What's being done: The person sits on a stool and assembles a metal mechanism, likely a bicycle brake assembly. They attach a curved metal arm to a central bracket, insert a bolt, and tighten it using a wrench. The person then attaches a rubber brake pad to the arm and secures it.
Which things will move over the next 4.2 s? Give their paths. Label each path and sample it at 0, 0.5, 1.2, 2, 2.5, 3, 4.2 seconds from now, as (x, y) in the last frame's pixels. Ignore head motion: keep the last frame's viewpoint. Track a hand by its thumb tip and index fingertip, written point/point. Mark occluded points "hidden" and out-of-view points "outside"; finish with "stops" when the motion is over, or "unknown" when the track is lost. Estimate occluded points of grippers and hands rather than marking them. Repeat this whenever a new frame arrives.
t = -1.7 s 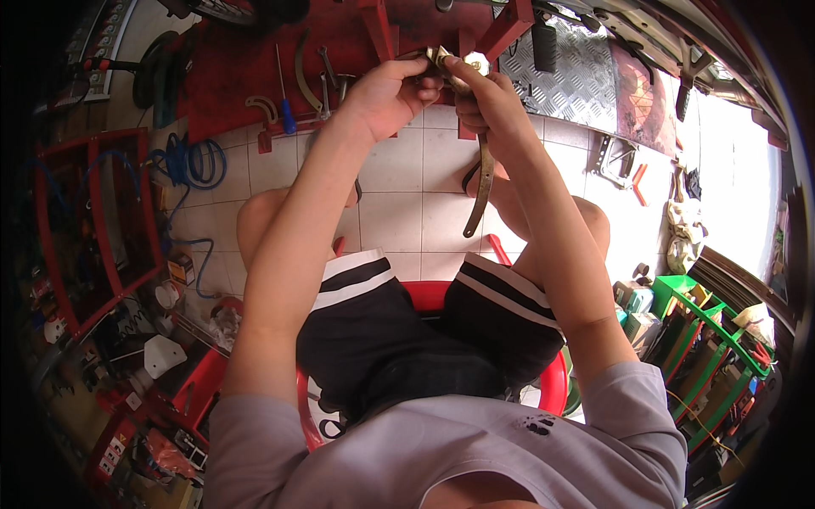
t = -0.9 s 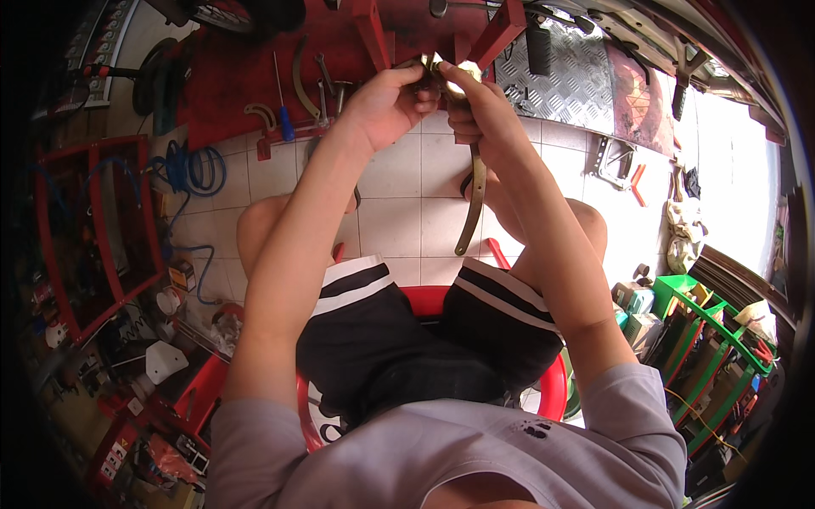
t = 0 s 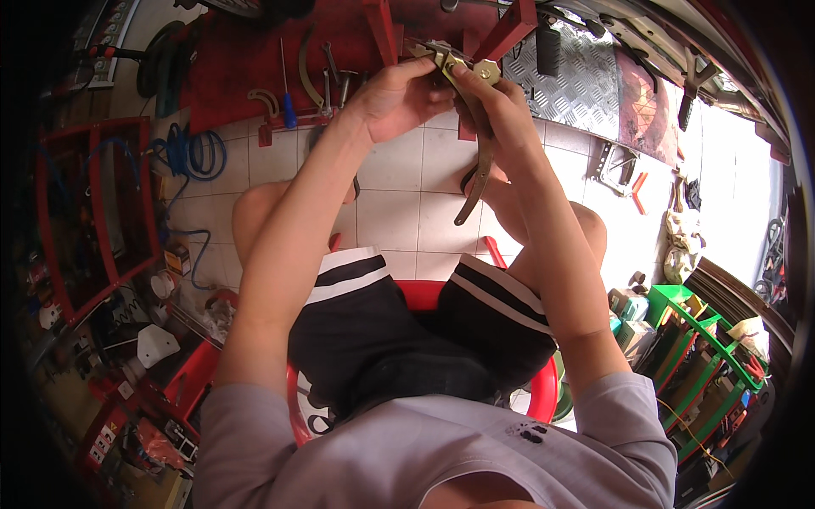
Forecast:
brass-colored metal mechanism with curved arm: (466, 92) (462, 91) (489, 73) (471, 60) (456, 87) (466, 84) (474, 91)
left hand: (438, 61)/(451, 62) (433, 63)/(454, 54) (440, 97)/(443, 108) (491, 111)/(491, 109) (416, 75)/(428, 69) (431, 63)/(447, 61) (438, 63)/(454, 68)
right hand: (455, 70)/(456, 85) (451, 72)/(453, 59) (460, 64)/(475, 73) (447, 61)/(469, 57) (435, 65)/(447, 77) (457, 62)/(463, 72) (460, 63)/(467, 72)

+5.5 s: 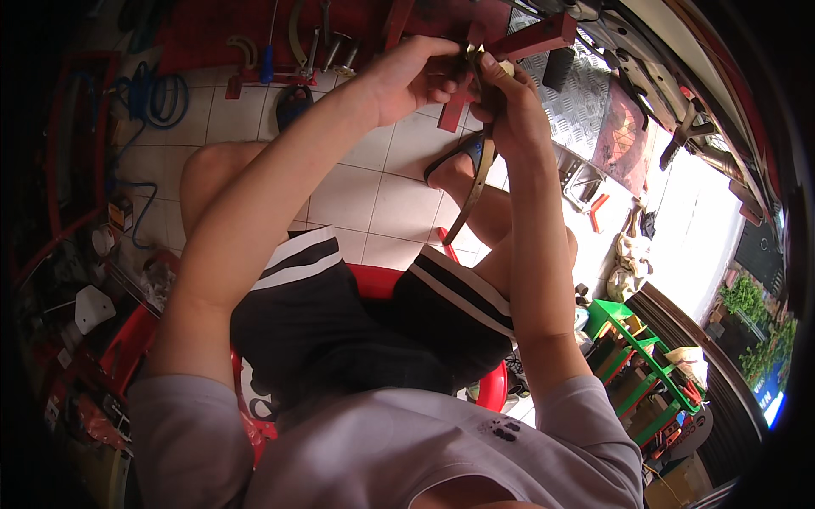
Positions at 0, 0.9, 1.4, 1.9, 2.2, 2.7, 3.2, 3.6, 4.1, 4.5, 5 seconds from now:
brass-colored metal mechanism with curved arm: (488, 87) (486, 71) (505, 89) (516, 114) (456, 52) (458, 148) (449, 143) (463, 132) (481, 38) (464, 43) (461, 55)
small steel bolt: hidden hidden hidden hidden hidden hidden hidden (499, 111) (471, 79) (420, 32) (427, 49)
left hand: (459, 47)/(468, 57) (415, 39)/(428, 49) (430, 53)/(433, 67) (401, 126)/(389, 130) (401, 146)/(398, 140) (434, 103)/(434, 95) (389, 154)/(391, 154) (495, 117)/(498, 114) (449, 137)/(448, 130) (427, 42)/(429, 33) (432, 60)/(433, 49)
right hand: (487, 57)/(479, 66) (493, 55)/(488, 65) (509, 51)/(504, 58) (511, 48)/(509, 57) (440, 59)/(455, 60) (438, 79)/(446, 73) (417, 86)/(419, 71) (443, 52)/(451, 51) (464, 42)/(471, 36) (455, 45)/(454, 39) (441, 58)/(446, 53)

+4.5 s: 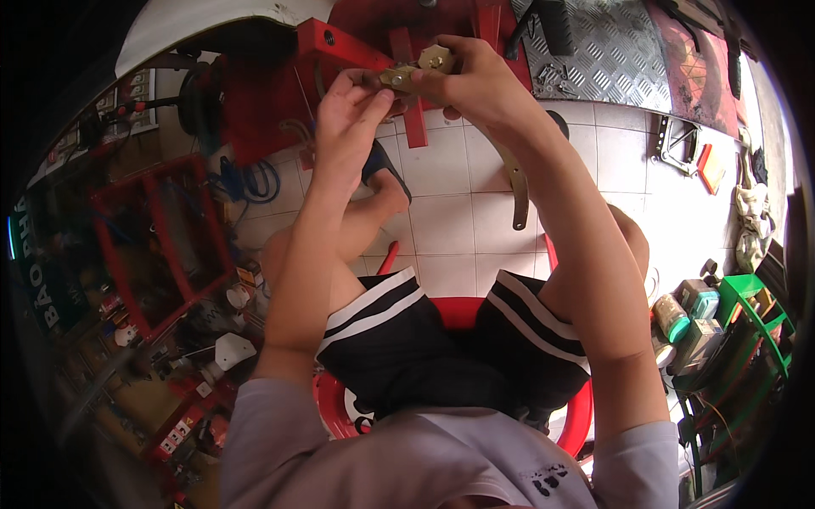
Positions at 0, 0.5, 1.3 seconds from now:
small steel bolt: (378, 83) (398, 92) hidden
left hand: (389, 89)/(389, 78) (407, 100)/(405, 88) (399, 92)/(390, 83)
right hand: (411, 78)/(421, 65) (417, 92)/(428, 79) (400, 100)/(419, 85)

